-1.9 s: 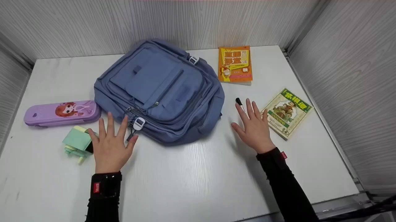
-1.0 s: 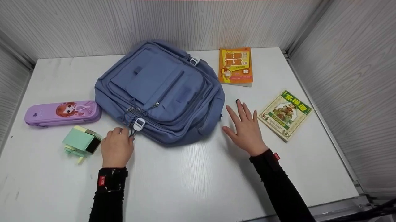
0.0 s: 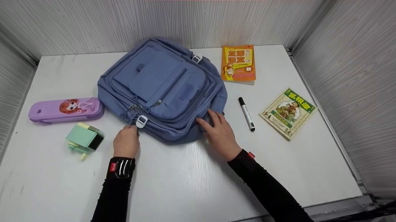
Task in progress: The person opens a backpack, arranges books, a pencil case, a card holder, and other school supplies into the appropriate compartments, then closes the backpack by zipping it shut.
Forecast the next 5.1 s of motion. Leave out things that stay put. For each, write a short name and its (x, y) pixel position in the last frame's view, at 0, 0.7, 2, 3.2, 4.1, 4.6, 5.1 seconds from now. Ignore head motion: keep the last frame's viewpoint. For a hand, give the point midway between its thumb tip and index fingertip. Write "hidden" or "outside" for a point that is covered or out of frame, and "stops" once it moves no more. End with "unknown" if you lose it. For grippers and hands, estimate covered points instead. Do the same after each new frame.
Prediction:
blue backpack: (163, 90) (169, 88) (177, 90) (178, 93) stops
left hand: (134, 130) (150, 133) (152, 123) (157, 129) (157, 128) (155, 130) (147, 130)
right hand: (199, 122) (215, 115) (230, 98) (190, 138) (194, 139) (210, 137) (236, 133)

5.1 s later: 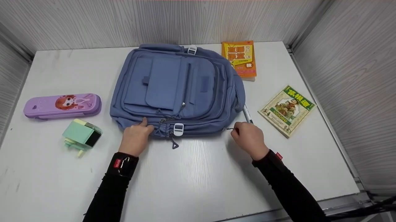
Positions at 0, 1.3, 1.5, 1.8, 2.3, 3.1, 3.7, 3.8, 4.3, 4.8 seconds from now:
blue backpack: (178, 91) (175, 89) (175, 89) (175, 89) (176, 90) (174, 95) (168, 93) (167, 93) (168, 92) (171, 94)
left hand: (145, 126) (202, 125) (203, 121) (203, 120) (202, 128) (186, 138) (170, 136) (166, 134) (147, 125) (142, 123)
right hand: (235, 130) (235, 126) (233, 127) (232, 127) (237, 123) (237, 108) (231, 103) (230, 104) (224, 119) (209, 131)

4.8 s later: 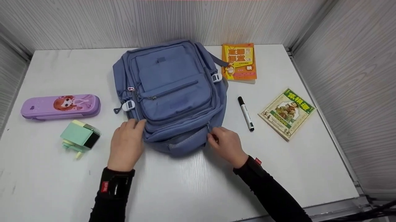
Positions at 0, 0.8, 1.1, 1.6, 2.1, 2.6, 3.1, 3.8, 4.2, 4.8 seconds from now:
left hand: (142, 125) (191, 127) (188, 130) (178, 134) (176, 136) (176, 136) (178, 138) (159, 132) (153, 124) (142, 79)
right hand: (210, 134) (207, 132) (216, 127) (226, 120) (234, 96) (229, 83) (229, 87) (289, 103) (294, 110) (297, 109)

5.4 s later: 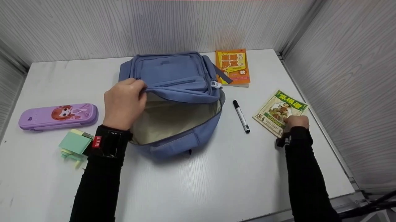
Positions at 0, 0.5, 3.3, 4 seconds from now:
left hand: (140, 87) (141, 88) (143, 91) (144, 94)
right hand: (287, 116) (292, 106) (185, 101) (235, 73)

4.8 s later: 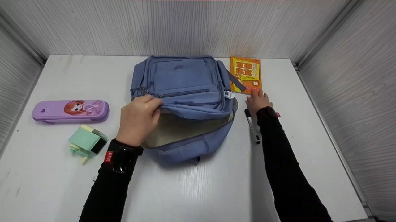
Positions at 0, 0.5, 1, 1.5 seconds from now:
orange book: (246, 76) (250, 83) (253, 86) (256, 87)
right hand: (247, 90) (254, 97) (262, 97) (264, 97)

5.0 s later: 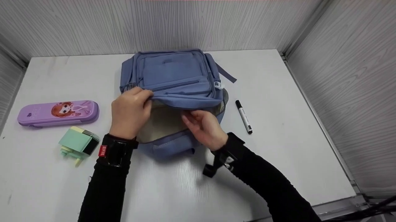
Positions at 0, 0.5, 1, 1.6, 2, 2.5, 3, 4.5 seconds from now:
left hand: (148, 94) (154, 118) (159, 134) (146, 129) (122, 107) (132, 114) (146, 127) unknown
right hand: (189, 107) (204, 118) (193, 128) (194, 130) (195, 131) (204, 126) (218, 116) unknown

